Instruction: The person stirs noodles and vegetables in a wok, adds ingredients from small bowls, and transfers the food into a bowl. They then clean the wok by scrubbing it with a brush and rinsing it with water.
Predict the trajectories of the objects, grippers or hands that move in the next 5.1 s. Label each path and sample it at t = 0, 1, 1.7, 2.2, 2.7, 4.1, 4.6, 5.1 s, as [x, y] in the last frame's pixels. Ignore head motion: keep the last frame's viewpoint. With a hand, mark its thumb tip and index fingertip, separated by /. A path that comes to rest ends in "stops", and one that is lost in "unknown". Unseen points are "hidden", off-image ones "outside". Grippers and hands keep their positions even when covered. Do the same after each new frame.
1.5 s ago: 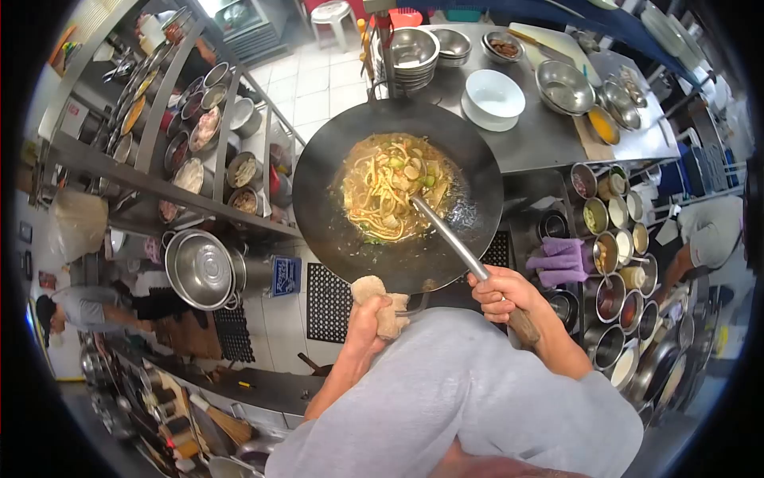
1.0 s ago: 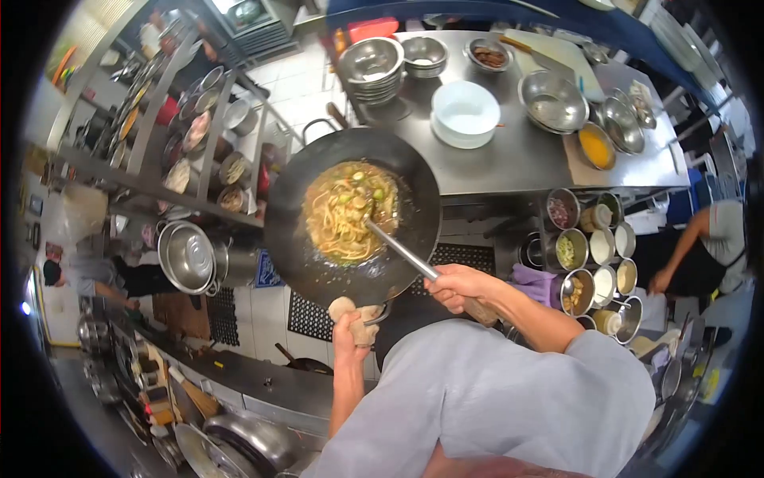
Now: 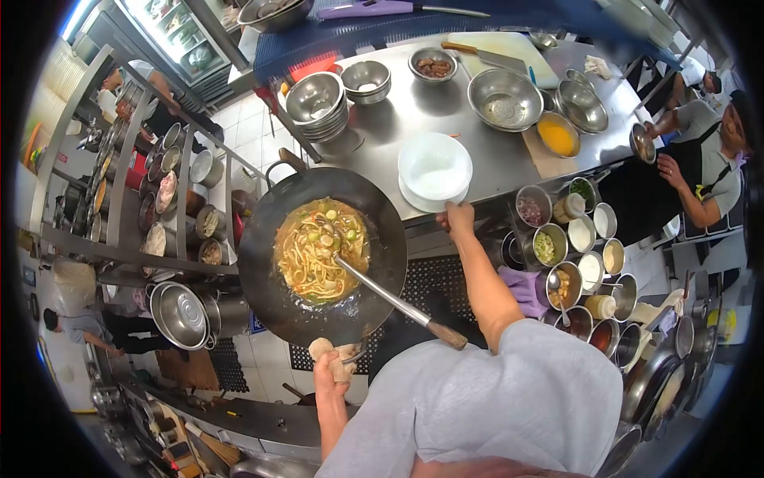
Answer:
large black wok: [322, 257] [323, 258] [319, 261] [346, 244] [344, 240] [355, 231] [362, 235] [350, 231]
steel ladle with wooden handle: [384, 294] [372, 298] [383, 306] [465, 239] [526, 190] [458, 256] [483, 235] [525, 186]
beige cloth: [333, 358] [330, 359] [335, 358] [395, 344] [402, 333] [410, 333] [410, 339] [401, 330]
left hand: [335, 354]/[343, 346] [327, 353]/[344, 345] [334, 353]/[346, 346] [393, 338]/[398, 326] [401, 326]/[397, 315] [408, 326]/[410, 315] [406, 331]/[407, 321] [399, 324]/[398, 313]
right hand: [448, 204]/[449, 205] [368, 319]/[373, 319] [371, 331]/[376, 328] [489, 263]/[488, 263] [560, 215]/[552, 214] [507, 281]/[496, 279] [529, 251]/[524, 250] [563, 215]/[552, 209]

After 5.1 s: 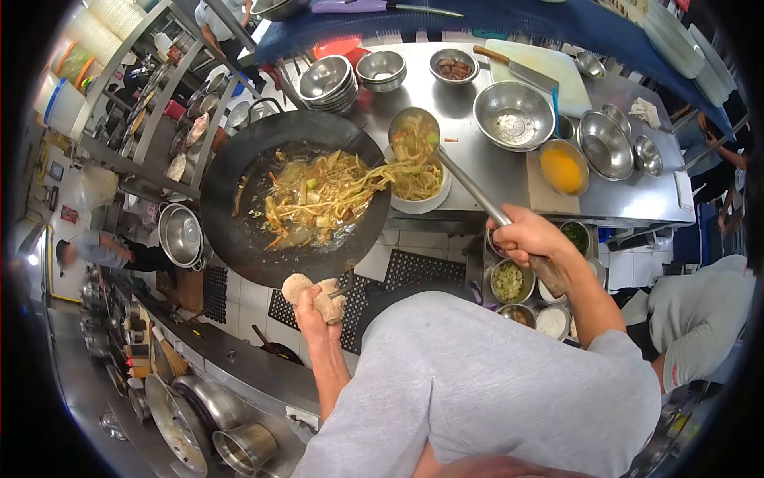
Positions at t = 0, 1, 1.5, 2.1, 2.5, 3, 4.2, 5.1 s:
steel ladle with wooden handle: [480, 200] [393, 242] [477, 198] [431, 194] [482, 177] [449, 188] [486, 179] [437, 179]
right hand: [500, 239]/[491, 230] [422, 262]/[413, 263] [500, 246]/[492, 234] [490, 217]/[482, 207] [540, 198]/[534, 189] [500, 204]/[492, 198] [543, 210]/[539, 194] [504, 188]/[495, 181]

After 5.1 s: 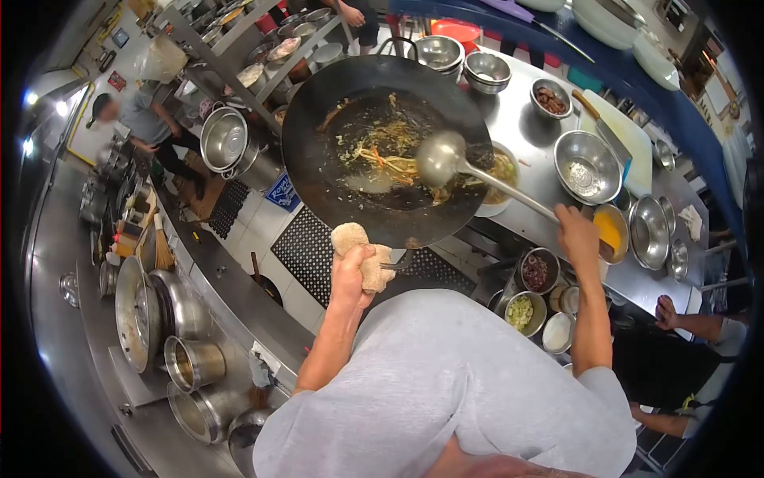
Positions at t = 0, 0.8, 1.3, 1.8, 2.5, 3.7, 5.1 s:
large black wok: [386, 152] [377, 150] [381, 152] [382, 151] [372, 155] [232, 398] [264, 433]
steel ladle with wooden handle: [511, 191] [548, 197] [507, 208] [514, 201] [544, 210] [205, 362] [195, 392]
beige cloth: [363, 255] [360, 249] [361, 255] [357, 257] [347, 257] [265, 406] [309, 373]
left hand: [370, 250]/[372, 239] [365, 242]/[366, 233] [364, 250]/[369, 242] [361, 250]/[365, 242] [350, 249]/[355, 243] [258, 406]/[257, 400] [303, 377]/[305, 371]
right hand: [563, 226]/[559, 216] [594, 238]/[589, 225] [556, 237]/[552, 227] [557, 234]/[554, 226] [584, 243]/[582, 236] [238, 347]/[230, 344] [186, 372]/[196, 383]

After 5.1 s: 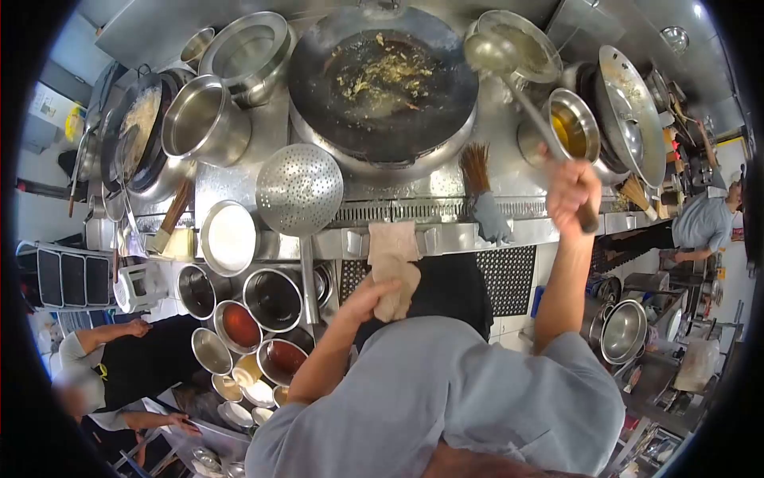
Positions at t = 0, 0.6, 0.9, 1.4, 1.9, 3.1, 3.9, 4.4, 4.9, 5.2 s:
steel ladle with wooden handle: [537, 122] [560, 80] [563, 84] [464, 139] [387, 146] [355, 137] [358, 144] [362, 149] [356, 143] [329, 175]
beige cloth: [395, 287] [365, 293] [364, 275] [436, 192] [391, 164] [361, 164] [361, 172] [361, 180] [368, 177] [356, 245]
bamboo wok brush with grey-wrapped handle: [482, 191] [482, 191] [482, 191] [482, 191] [486, 189] [546, 211] [504, 190] [441, 106] [432, 116] [471, 106]
dark crumpled cloth: hidden hidden hidden hidden hidden [574, 267] [641, 300] hidden hidden hidden
left hand: [398, 284]/[403, 272] [373, 294]/[353, 266] [366, 287]/[367, 261] [416, 201]/[453, 163] [350, 153]/[409, 153] [333, 152]/[380, 153] [330, 163]/[379, 161] [331, 166]/[378, 175] [338, 165]/[378, 175] [361, 265]/[342, 230]
right hand: [573, 163]/[546, 150] [553, 93]/[549, 94] [575, 87]/[572, 88] [510, 169]/[494, 164] [474, 228]/[497, 204] [604, 303]/[580, 257] [490, 217]/[502, 199] [441, 123]/[436, 100] [435, 132]/[433, 121] [470, 109]/[467, 103]

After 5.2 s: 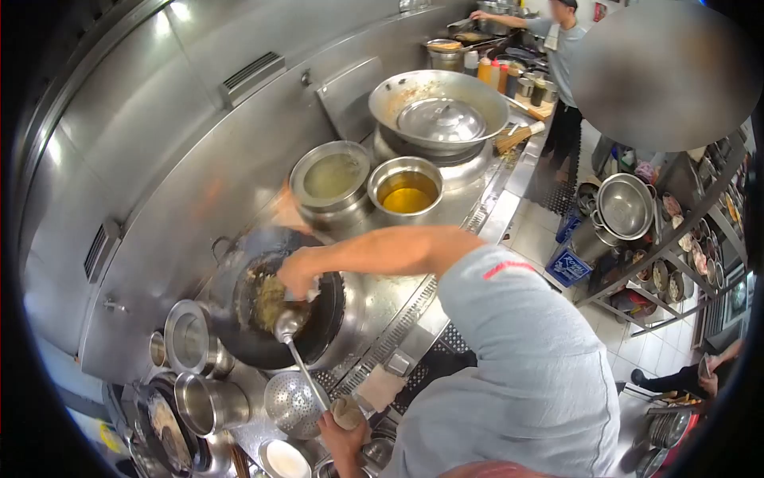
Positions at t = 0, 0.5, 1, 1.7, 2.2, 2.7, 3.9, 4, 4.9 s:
steel ladle with wooden handle: [310, 380] [302, 415] [322, 411] [319, 431] [322, 425] [322, 425] [322, 425] [322, 425] hidden
beige cloth: [347, 412] [334, 437] [351, 424] [342, 446] [317, 362] [314, 363] [270, 367] [275, 362] [307, 369]
bamboo wok brush with grey-wrapped handle: [298, 299] [276, 334] [259, 295] [295, 246] [297, 264] [317, 318] [377, 339] [375, 338] [404, 302]
left hand: [361, 420]/[332, 411] [348, 435]/[321, 440] [361, 421]/[343, 430] [329, 450]/[336, 431] [299, 357]/[314, 352] [310, 354]/[309, 349] [278, 367]/[249, 367] [283, 365]/[248, 363] [302, 363]/[304, 364]
right hand: [304, 297]/[304, 290] [278, 333]/[268, 318] [264, 302]/[258, 288] [292, 259]/[286, 251] [296, 271]/[285, 266] [336, 318]/[331, 315] [386, 334]/[384, 344] [383, 335]/[380, 345] [411, 341]/[406, 319]

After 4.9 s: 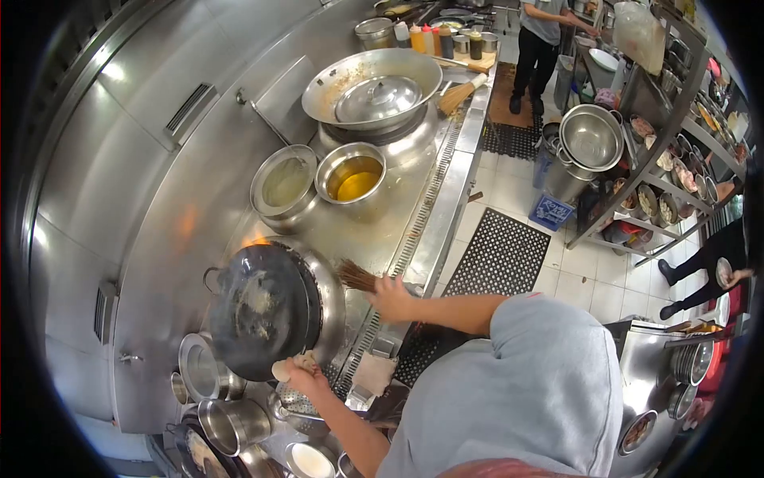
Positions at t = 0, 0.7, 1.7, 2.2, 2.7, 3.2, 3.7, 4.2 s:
steel ladle with wooden handle: hidden [327, 417] [306, 153] [293, 182] [292, 273] [372, 253] [384, 261] [365, 298]
beige cloth: [294, 367] [325, 477] [300, 370] [299, 366] stops
bamboo wok brush with grey-wrapped handle: [372, 283] [377, 284] [377, 284] [377, 284] [377, 284] [377, 284] [377, 284] [282, 310]
left hand: [287, 362]/[291, 363] outside/[321, 466] [280, 375]/[293, 367] [294, 355]/[297, 354] stops
right hand: [384, 320]/[374, 299] [363, 435]/[359, 430] [328, 176]/[331, 171] [289, 188]/[292, 185] [303, 285]/[313, 284] [411, 286]/[401, 265] [394, 303]/[383, 280] [276, 304]/[268, 295]

